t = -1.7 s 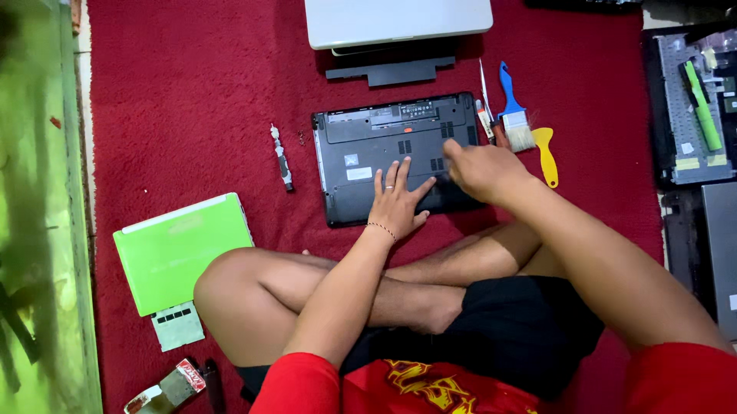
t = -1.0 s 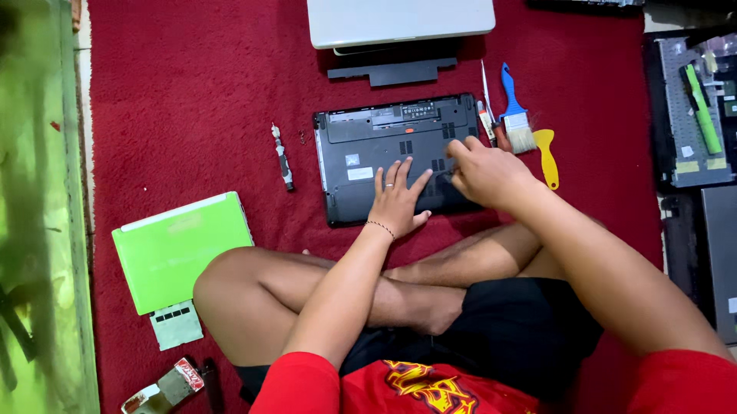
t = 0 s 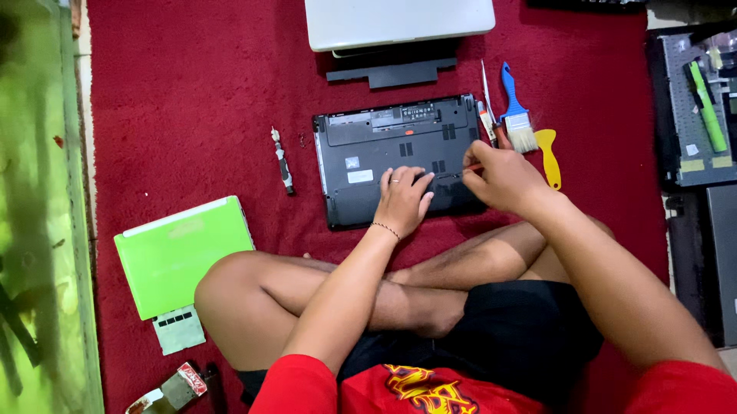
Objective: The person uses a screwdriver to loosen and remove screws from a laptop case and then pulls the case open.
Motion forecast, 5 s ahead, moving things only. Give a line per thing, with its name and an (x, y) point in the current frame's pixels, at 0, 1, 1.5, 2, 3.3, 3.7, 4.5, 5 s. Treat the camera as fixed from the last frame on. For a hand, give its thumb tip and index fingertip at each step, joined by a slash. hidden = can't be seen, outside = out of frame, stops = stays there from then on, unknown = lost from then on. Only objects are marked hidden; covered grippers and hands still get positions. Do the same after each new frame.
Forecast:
thin red-handled screwdriver: (465, 170) (508, 166) (495, 165) (491, 164) (489, 163) (489, 166) (494, 166) (489, 162)
left hand: (431, 196)/(432, 177) (437, 178)/(431, 175) (399, 163)/(390, 164) (301, 165)/(298, 164) (352, 185)/(347, 159) (338, 212)/(322, 191) (334, 205)/(329, 190) (330, 198)/(328, 189)
right hand: (465, 173)/(468, 164) (510, 172)/(512, 165) (494, 160)/(509, 157) (492, 167)/(494, 159) (489, 165)/(488, 156) (493, 169)/(492, 163) (498, 166)/(501, 153) (493, 158)/(497, 153)

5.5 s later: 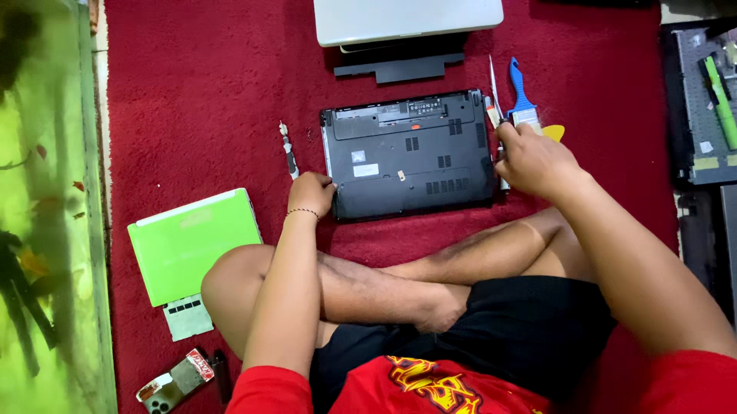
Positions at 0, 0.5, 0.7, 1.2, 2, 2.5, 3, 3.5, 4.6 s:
thin red-handled screwdriver: (499, 159) (497, 158) (496, 157) (497, 160) (498, 159) (457, 164) (467, 162) (519, 185) (504, 194)
left hand: (335, 187)/(333, 181) (333, 187)/(332, 181) (331, 185)/(332, 180) (330, 186)/(332, 180) (333, 185)/(332, 180) (397, 189)/(397, 168) (312, 145)/(313, 141) (306, 147)/(305, 145) (434, 227)/(432, 192)
right hand: (501, 159)/(504, 141) (506, 150)/(507, 144) (501, 151)/(509, 147) (502, 158)/(511, 145) (503, 156)/(514, 150) (468, 166)/(466, 154) (470, 166)/(475, 153) (527, 188)/(529, 171) (511, 194)/(516, 187)

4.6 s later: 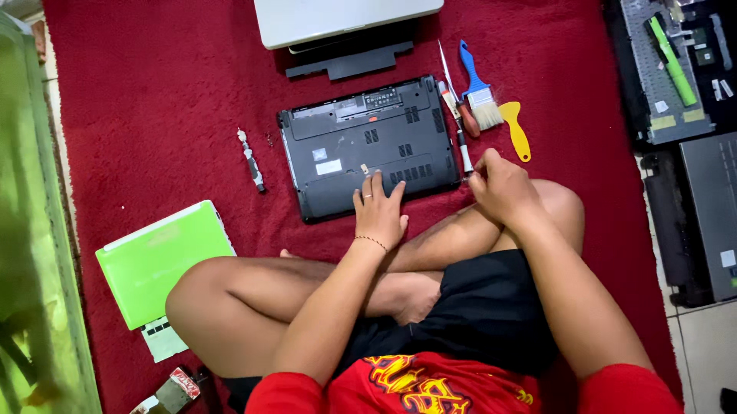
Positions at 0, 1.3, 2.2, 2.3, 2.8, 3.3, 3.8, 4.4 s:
left hand: (406, 219)/(401, 184) (418, 225)/(420, 192) (368, 193)/(363, 181) (364, 203)/(359, 189) (293, 204)/(291, 190) (294, 201)/(303, 188) (293, 204)/(299, 187) (302, 199)/(301, 184)
right hand: (476, 176)/(481, 169) (463, 178)/(479, 177) (467, 174)/(483, 171) (465, 182)/(467, 172) (464, 172)/(472, 163) (459, 174)/(472, 163) (464, 182)/(465, 165) (467, 178)/(472, 166)

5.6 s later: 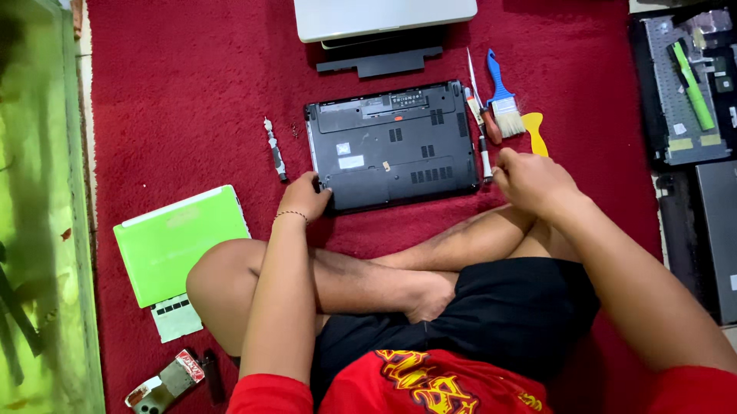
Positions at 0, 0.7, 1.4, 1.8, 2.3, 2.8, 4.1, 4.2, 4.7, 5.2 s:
thin red-handled screwdriver: (493, 175) (411, 168) (407, 188) (401, 195) (389, 198) (388, 200) (383, 195) (383, 194) (390, 201) (379, 201)
left hand: (330, 190)/(319, 175) (370, 184)/(372, 175) (297, 153)/(293, 149) (296, 144)/(294, 141) (297, 140)/(293, 136) (300, 125)/(286, 111) (375, 206)/(381, 193) (379, 205)/(384, 194) (372, 202)/(382, 195) (380, 208)/(384, 200)
right hand: (497, 171)/(504, 168) (416, 168)/(415, 159) (408, 189)/(410, 183) (403, 197)/(410, 192) (397, 201)/(397, 194) (400, 199)/(403, 203) (397, 194)/(400, 199) (397, 198)/(396, 200) (401, 199)/(410, 204) (399, 203)/(393, 206)

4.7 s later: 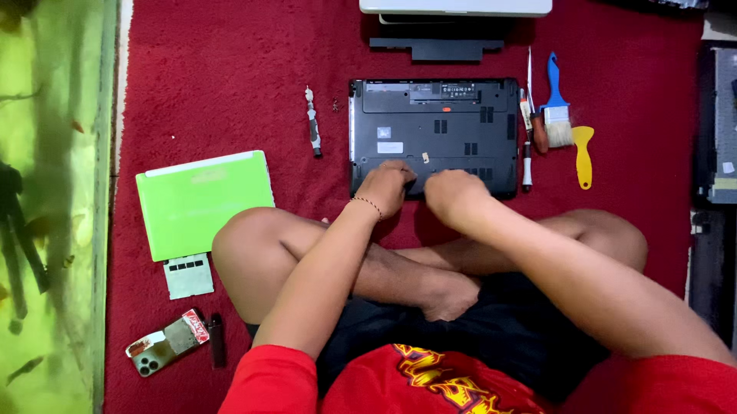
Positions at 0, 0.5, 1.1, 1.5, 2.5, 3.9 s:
left hand: (403, 187)/(413, 181) (411, 194)/(416, 187) (407, 195)/(412, 188) (416, 195)/(419, 192) (414, 203)/(423, 177) (406, 193)/(412, 178)
right hand: (435, 189)/(442, 195) (436, 192)/(428, 194) (424, 195)/(421, 194) (429, 190)/(435, 182) (429, 192)/(418, 184) (429, 195)/(424, 176)

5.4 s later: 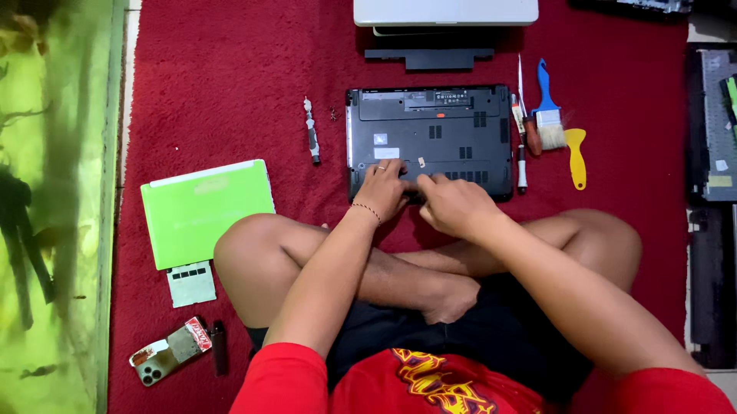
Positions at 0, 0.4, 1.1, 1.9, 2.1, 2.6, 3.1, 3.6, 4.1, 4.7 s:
thin red-handled screwdriver: (417, 192) (423, 195) (404, 198) (358, 199) (350, 197) (348, 194) (349, 194) (339, 189) stops
left hand: (408, 200)/(412, 191) (410, 202)/(413, 192) (345, 134)/(342, 135) (340, 123)/(338, 124) (342, 123)/(340, 121) (349, 141)/(350, 130) (325, 199)/(329, 197) (338, 205)/(347, 200) (339, 203)/(343, 202) (342, 203)/(355, 195)
right hand: (430, 204)/(427, 190) (432, 201)/(433, 190) (412, 201)/(407, 190) (368, 206)/(368, 204) (355, 206)/(356, 207) (355, 199)/(359, 201) (358, 194)/(362, 200) (346, 196)/(343, 193) (348, 197)/(344, 192) (352, 197)/(338, 183)

